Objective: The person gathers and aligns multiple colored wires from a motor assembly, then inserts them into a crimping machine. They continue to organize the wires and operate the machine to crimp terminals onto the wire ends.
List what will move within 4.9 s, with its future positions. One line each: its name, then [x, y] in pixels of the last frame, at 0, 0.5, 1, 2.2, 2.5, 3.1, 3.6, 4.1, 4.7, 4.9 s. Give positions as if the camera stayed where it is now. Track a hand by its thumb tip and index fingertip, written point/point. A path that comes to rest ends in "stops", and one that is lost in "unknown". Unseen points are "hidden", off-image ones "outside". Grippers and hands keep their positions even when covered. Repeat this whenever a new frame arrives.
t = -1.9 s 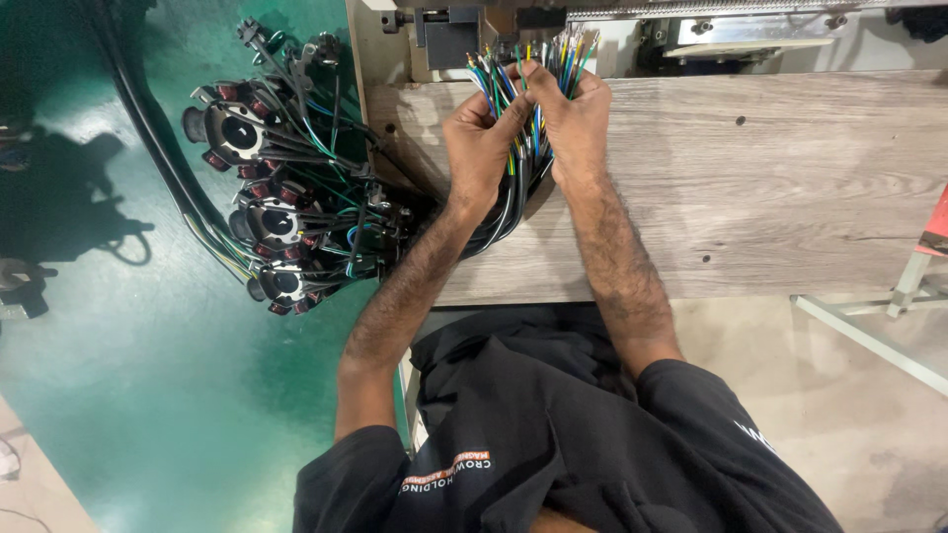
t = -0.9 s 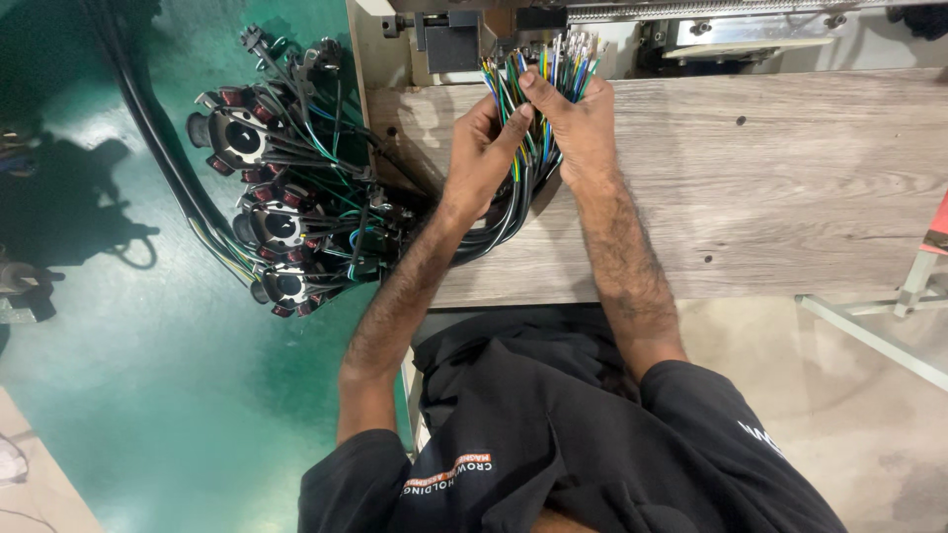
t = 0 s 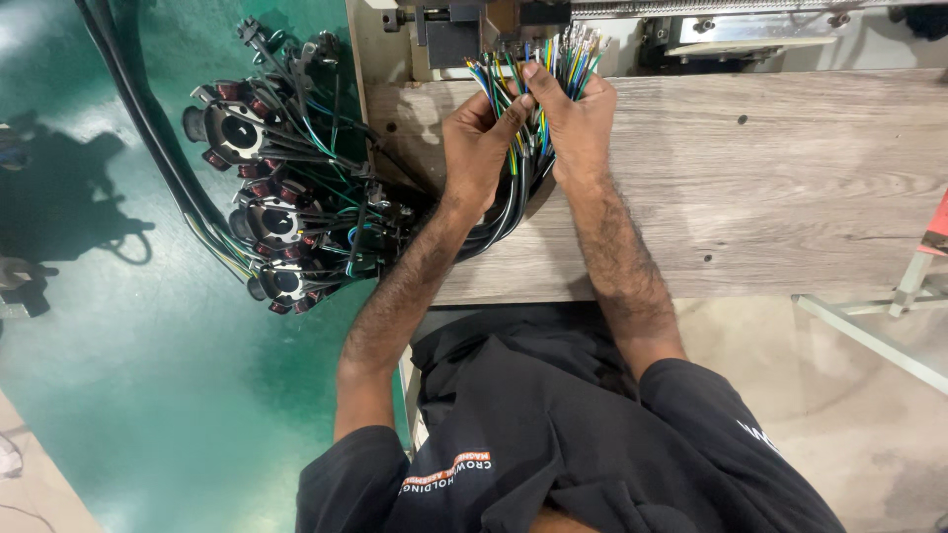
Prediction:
left hand: [523, 102]/[524, 87] [522, 103]/[525, 91] [524, 103]/[525, 92] [535, 108]/[538, 100] [537, 105]/[539, 99] [532, 109]/[528, 85] [525, 105]/[523, 90] [528, 108]/[525, 96] [528, 115]/[515, 99] [519, 114]/[512, 98]
right hand: [529, 68]/[530, 72] [530, 68]/[530, 80] [540, 65]/[533, 67] [528, 73]/[526, 75] [534, 68]/[528, 69] [535, 69]/[528, 68] [534, 69]/[529, 67] [528, 76]/[523, 76] [520, 90]/[528, 87] [518, 84]/[521, 85]

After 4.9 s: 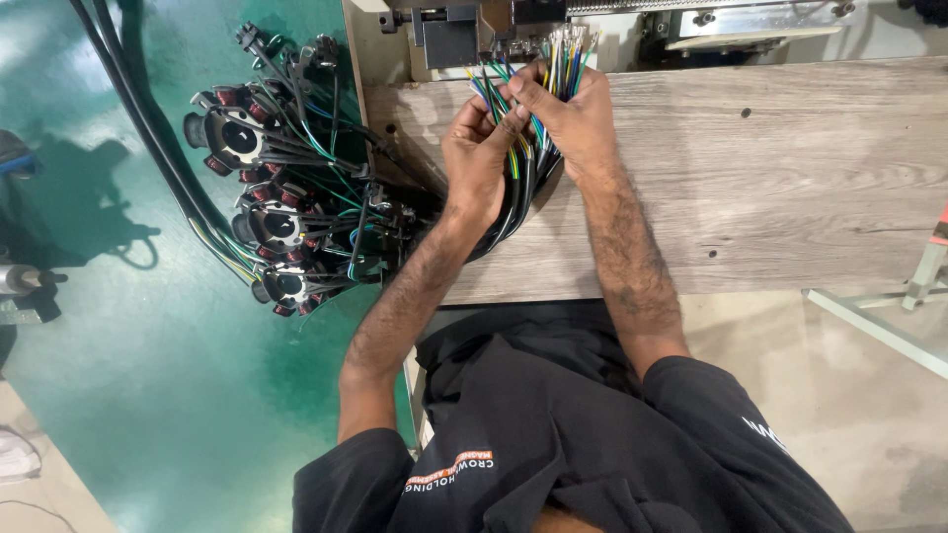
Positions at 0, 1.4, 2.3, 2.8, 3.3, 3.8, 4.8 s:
right hand: [518, 81]/[521, 82] [532, 73]/[526, 74] [539, 69]/[531, 74] [530, 68]/[524, 69] [537, 67]/[530, 70] [572, 66]/[549, 84] [531, 66]/[527, 73]

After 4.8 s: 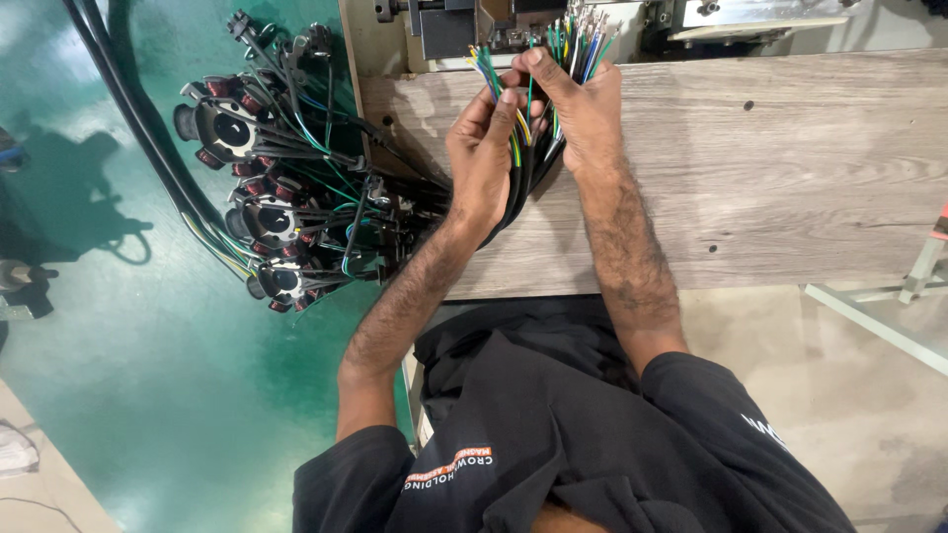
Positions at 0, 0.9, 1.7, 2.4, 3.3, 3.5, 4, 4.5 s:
left hand: [508, 96]/[522, 76] [518, 96]/[517, 80] [519, 90]/[518, 81] [524, 89]/[524, 78] [526, 92]/[526, 82] [529, 94]/[532, 85] [530, 93]/[530, 78] [538, 100]/[534, 85]

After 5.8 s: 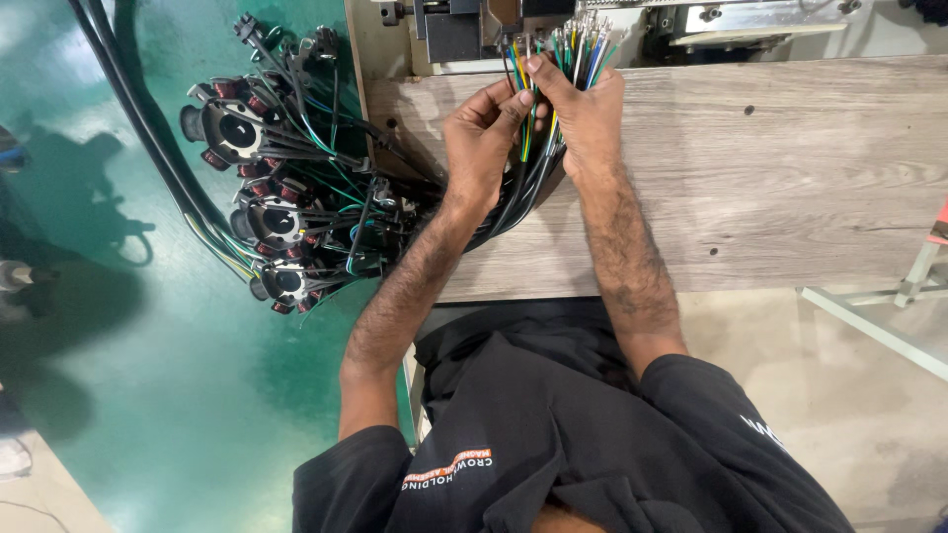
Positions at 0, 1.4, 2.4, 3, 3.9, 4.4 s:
bundle of motor stators with colored wires: [407, 216] [407, 217] [406, 216] [411, 213] [422, 216] [437, 226]
left hand: [528, 97]/[529, 80] [530, 96]/[535, 83] [538, 92]/[543, 81] [542, 96]/[544, 88] [556, 179]/[553, 135] [565, 165]/[576, 129]
right hand: [533, 60]/[536, 66] [531, 62]/[527, 69] [536, 57]/[532, 67] [539, 48]/[533, 49] [596, 120]/[580, 113] [624, 134]/[613, 130]

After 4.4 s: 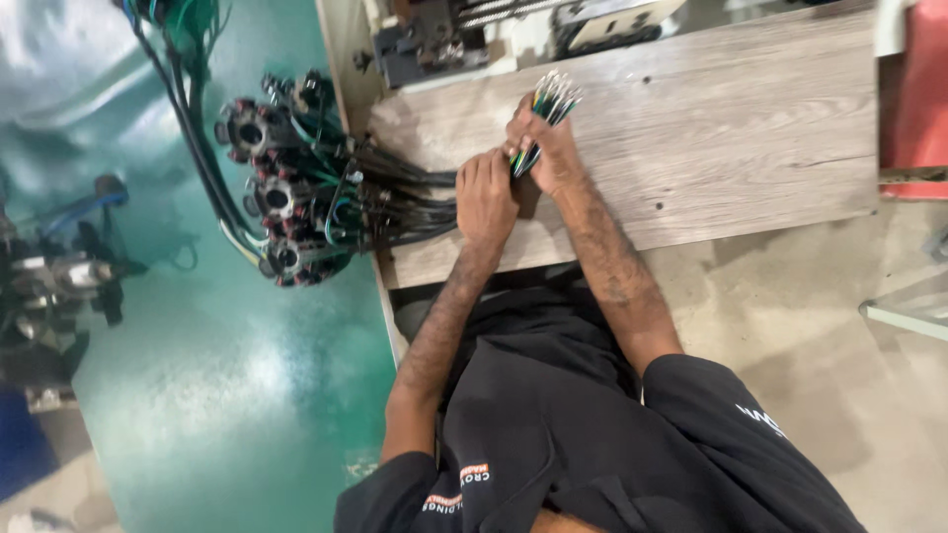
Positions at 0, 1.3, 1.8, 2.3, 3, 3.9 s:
bundle of motor stators with colored wires: [400, 200] [421, 139] [365, 146] [257, 279] [593, 310] outside
left hand: [510, 156]/[505, 119] [535, 143]/[519, 80] [452, 151]/[430, 152] [97, 297]/[147, 298] [501, 229]/[527, 263] unknown
right hand: [507, 83]/[513, 95] [518, 0]/[529, 38] [431, 55]/[428, 74] [630, 175]/[623, 201] [937, 289]/[907, 304] outside

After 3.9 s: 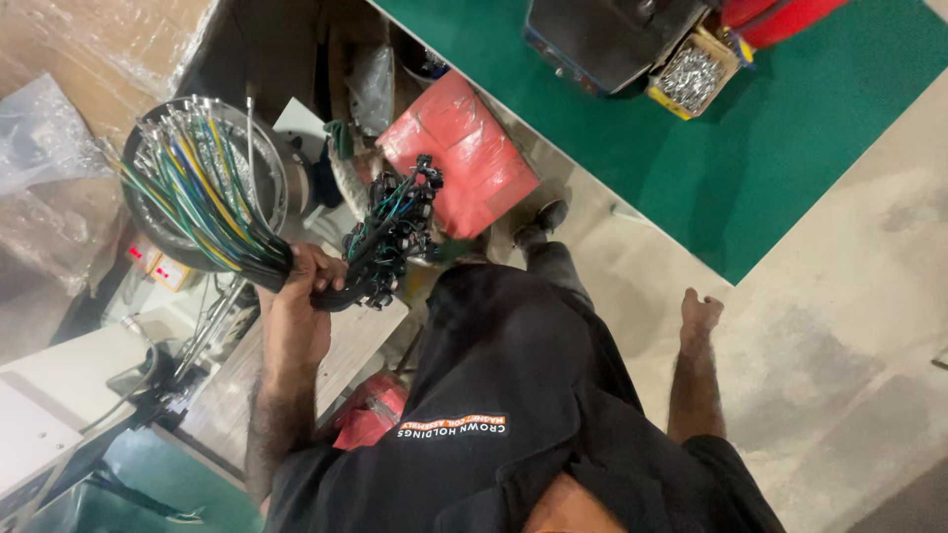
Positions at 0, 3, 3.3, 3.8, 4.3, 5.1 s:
bundle of motor stators with colored wires: [326, 281] [470, 7] [467, 11] [463, 12] [471, 9] outside
left hand: [301, 247]/[315, 268] [531, 108]/[545, 76] [526, 115]/[543, 80] [524, 115]/[538, 92] [536, 108]/[540, 100] [537, 62]/[542, 61]

